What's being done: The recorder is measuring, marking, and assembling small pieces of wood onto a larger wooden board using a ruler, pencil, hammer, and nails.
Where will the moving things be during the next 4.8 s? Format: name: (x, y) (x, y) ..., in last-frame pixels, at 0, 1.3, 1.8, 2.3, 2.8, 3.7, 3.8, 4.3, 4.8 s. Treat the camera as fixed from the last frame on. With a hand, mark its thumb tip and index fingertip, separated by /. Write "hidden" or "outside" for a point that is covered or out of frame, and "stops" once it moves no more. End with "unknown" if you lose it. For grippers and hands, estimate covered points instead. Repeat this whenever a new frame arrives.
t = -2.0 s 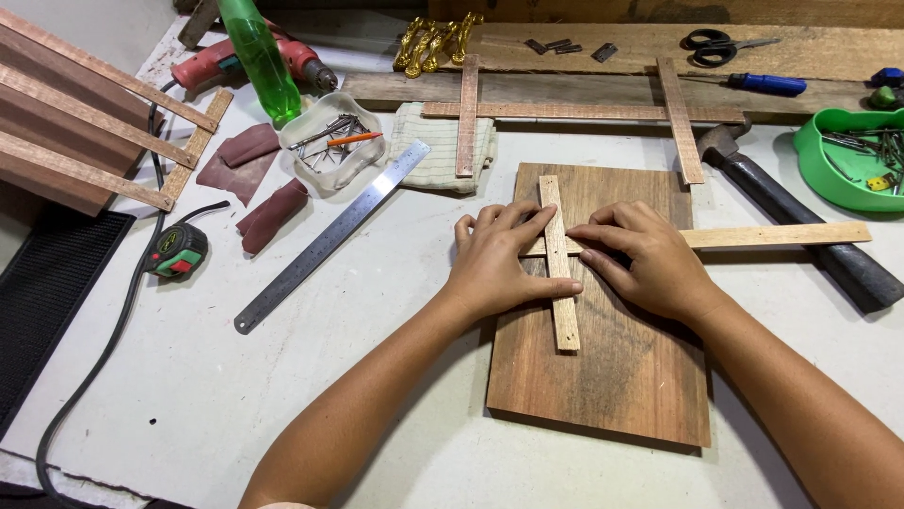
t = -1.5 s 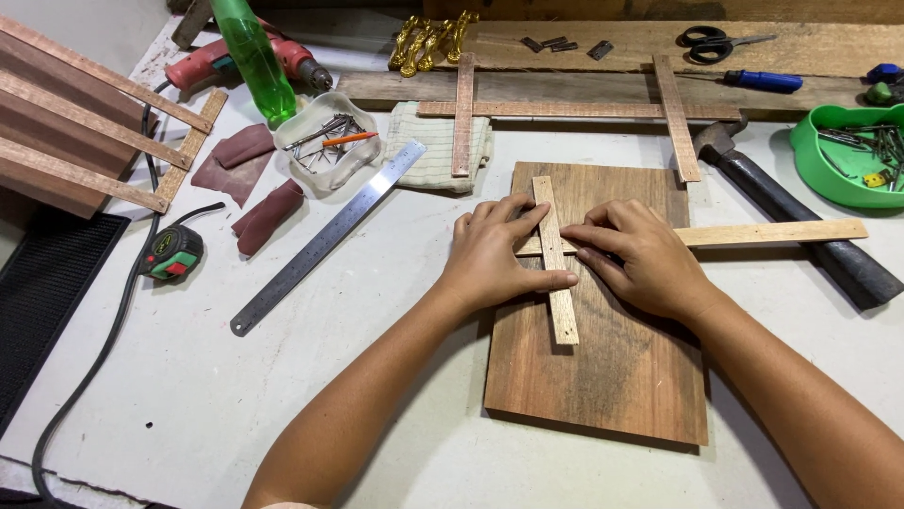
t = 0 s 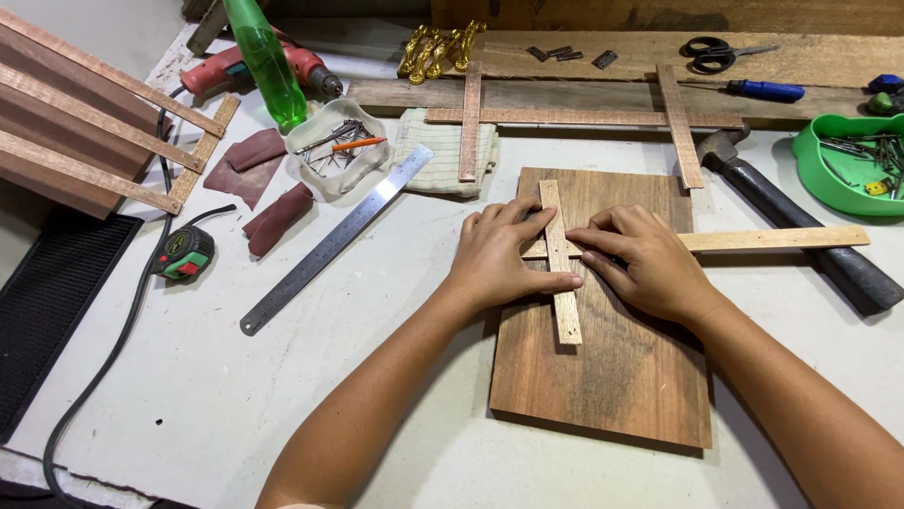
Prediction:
short pale wooden strip: (559, 262) (563, 258) (562, 256) (558, 250) (535, 218) stops
long pale wooden strip: (685, 243) (682, 242) (677, 240) (669, 232) (668, 242) stops
left hand: (578, 297)/(550, 213) (577, 265)/(556, 213) (547, 257)/(540, 195) (525, 245)/(550, 237) (601, 244)/(615, 233) outside outside outside outside
right hand: (583, 261)/(568, 237) (578, 260)/(568, 244) (571, 254)/(562, 239) (570, 250)/(561, 235) (639, 255)/(627, 236) outside outside outside outside

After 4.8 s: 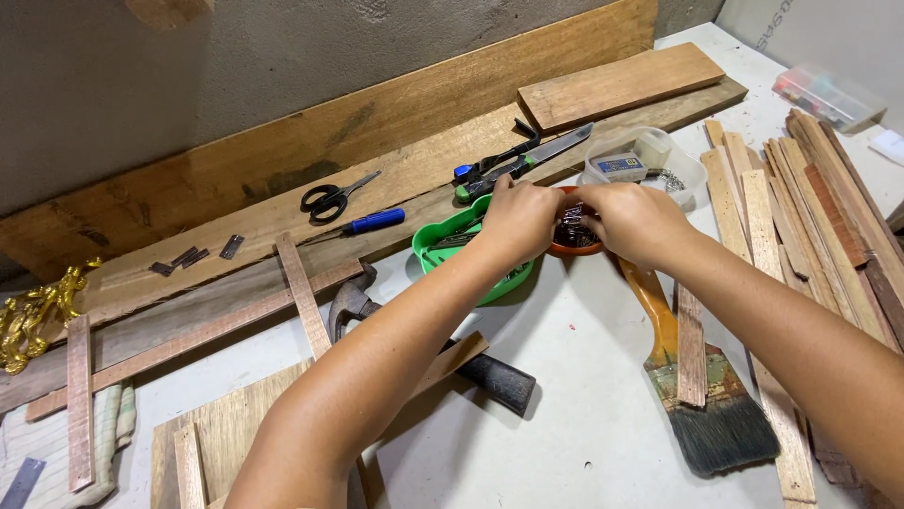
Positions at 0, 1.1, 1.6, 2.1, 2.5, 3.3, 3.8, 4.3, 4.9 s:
short pale wooden strip: (192, 488) (192, 488) (192, 488) (192, 488) outside outside outside outside outside
long pale wooden strip: (446, 361) (446, 361) (446, 361) (446, 361) (446, 361) (372, 400) (361, 415) (341, 438) (307, 488)
small metal nail: hidden (545, 258) (352, 431) outside outside outside outside outside hidden
left hand: (549, 216)/(556, 217) (540, 266)/(537, 265) (351, 439)/(351, 421) outside outside outside/(203, 506) outside/(208, 506) outside (281, 453)/(279, 400)
right hand: (587, 221)/(575, 201) (551, 276)/(549, 259) (352, 461)/(348, 433) outside outside outside outside outside (284, 432)/(269, 410)

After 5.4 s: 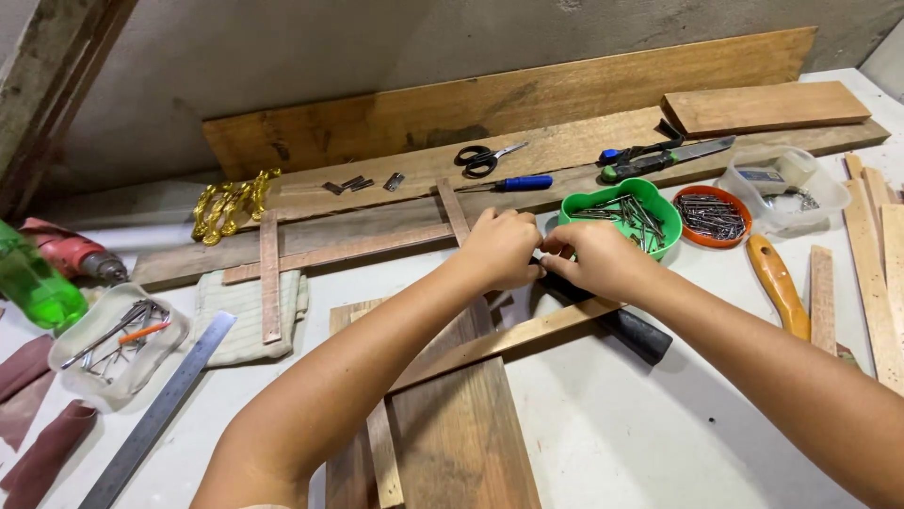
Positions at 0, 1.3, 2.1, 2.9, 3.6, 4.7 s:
short pale wooden strip: (379, 431) (379, 431) (379, 431) (379, 431) (372, 418) (374, 400)
long pale wooden strip: (473, 351) (473, 351) (473, 351) (473, 351) (473, 351) (485, 367)
claw hammer with black handle: (586, 298) (582, 280) (584, 285) (576, 241) (502, 378) (516, 409)
left hand: (535, 276)/(530, 252) (525, 270)/(532, 250) (514, 242)/(550, 230) (501, 217)/(515, 183) (362, 382)/(370, 341) (351, 406)/(350, 380)
right hand: (546, 261)/(548, 250) (579, 299)/(580, 265) (558, 289)/(568, 277) (545, 253)/(563, 248) (446, 394)/(465, 370) (366, 408)/(360, 379)

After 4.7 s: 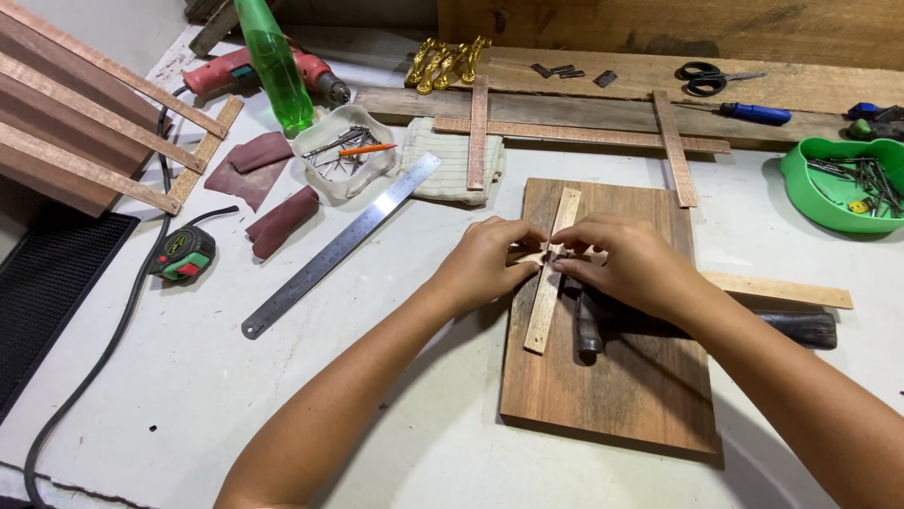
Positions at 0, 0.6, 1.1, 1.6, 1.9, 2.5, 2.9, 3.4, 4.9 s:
claw hammer with black handle: (699, 324) (699, 324) (699, 324) (690, 321) (685, 319) (679, 316) (678, 305) (707, 277) (676, 275)
left hand: (540, 264)/(543, 243) (546, 266)/(540, 243) (564, 296)/(551, 252) stops
right hand: (557, 269)/(553, 245) (555, 260)/(550, 249) (568, 265)/(558, 246) (632, 353)/(661, 320) (635, 333)/(640, 305) (598, 265)/(617, 265) (595, 262)/(617, 254) (582, 263)/(599, 235) (605, 246)/(624, 241)

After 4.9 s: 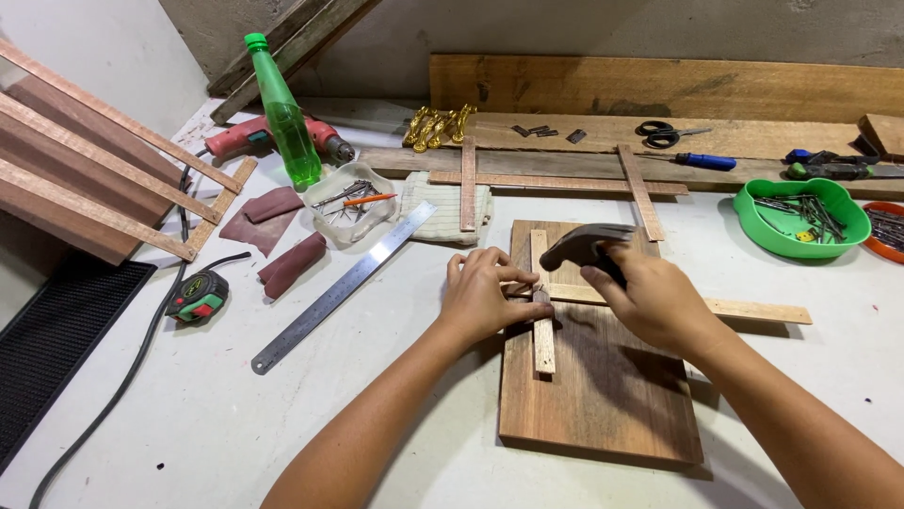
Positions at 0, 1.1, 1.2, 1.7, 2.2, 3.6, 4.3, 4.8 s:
short pale wooden strip: (541, 301) (541, 300) (541, 300) (533, 283) (501, 294) (504, 298) stops
long pale wooden strip: (646, 301) (645, 303) (645, 303) (638, 277) (603, 269) stops
claw hammer with black handle: (650, 297) (648, 303) (656, 299) (651, 295) (616, 288) (615, 290) (615, 292) (607, 290)
left hand: (552, 323)/(533, 287) (549, 319)/(532, 286) (538, 314)/(530, 282) (504, 285)/(510, 267) (506, 296)/(488, 262) (510, 316)/(507, 262) (512, 317)/(502, 265) (511, 317)/(503, 275)
right hand: (585, 272)/(602, 269) (575, 300)/(596, 283) (595, 305)/(607, 283) (583, 283)/(601, 275) (549, 281)/(564, 270) (554, 287)/(565, 271) (536, 269)/(552, 272) (527, 271)/(547, 261)

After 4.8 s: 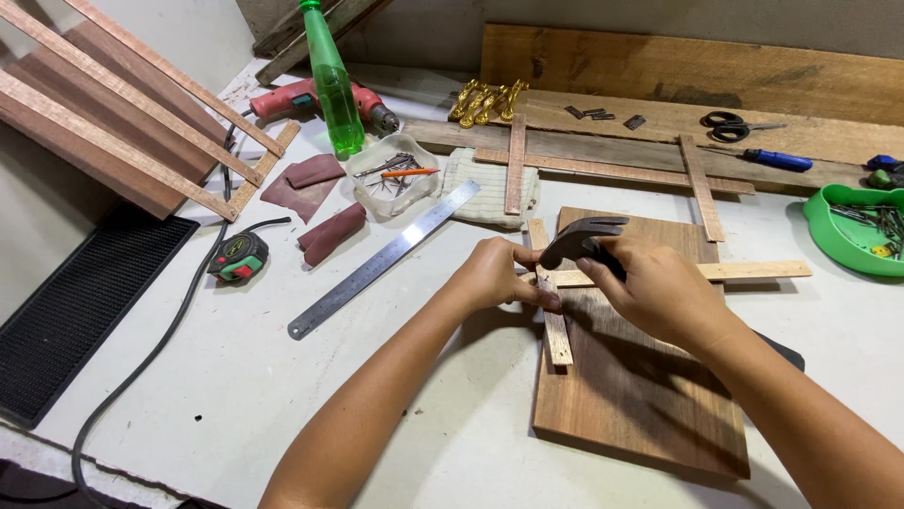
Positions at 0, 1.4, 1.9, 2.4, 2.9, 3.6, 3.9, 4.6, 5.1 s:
short pale wooden strip: (549, 293) (553, 291) (554, 291) (554, 292) (560, 289) (567, 286) stops
long pale wooden strip: (651, 274) (657, 278) (657, 277) (658, 279) (663, 279) (605, 285) (605, 285) (605, 285) (656, 294)
claw hammer with black handle: (667, 294) (669, 296) (676, 314) (680, 319) (712, 325) outside outside outside outside
left hand: (555, 310)/(548, 266) (556, 309)/(550, 264) (558, 308)/(556, 258) (559, 310)/(560, 261) (572, 300)/(579, 237) (875, 323)/outside (889, 326)/outside (855, 327)/(879, 308) (648, 286)/(656, 278)
right hand: (582, 265)/(601, 256) (592, 266)/(610, 269) (581, 282)/(600, 285) (584, 288)/(603, 287) (609, 286)/(628, 279) outside outside (884, 329)/outside (672, 318)/(673, 281)

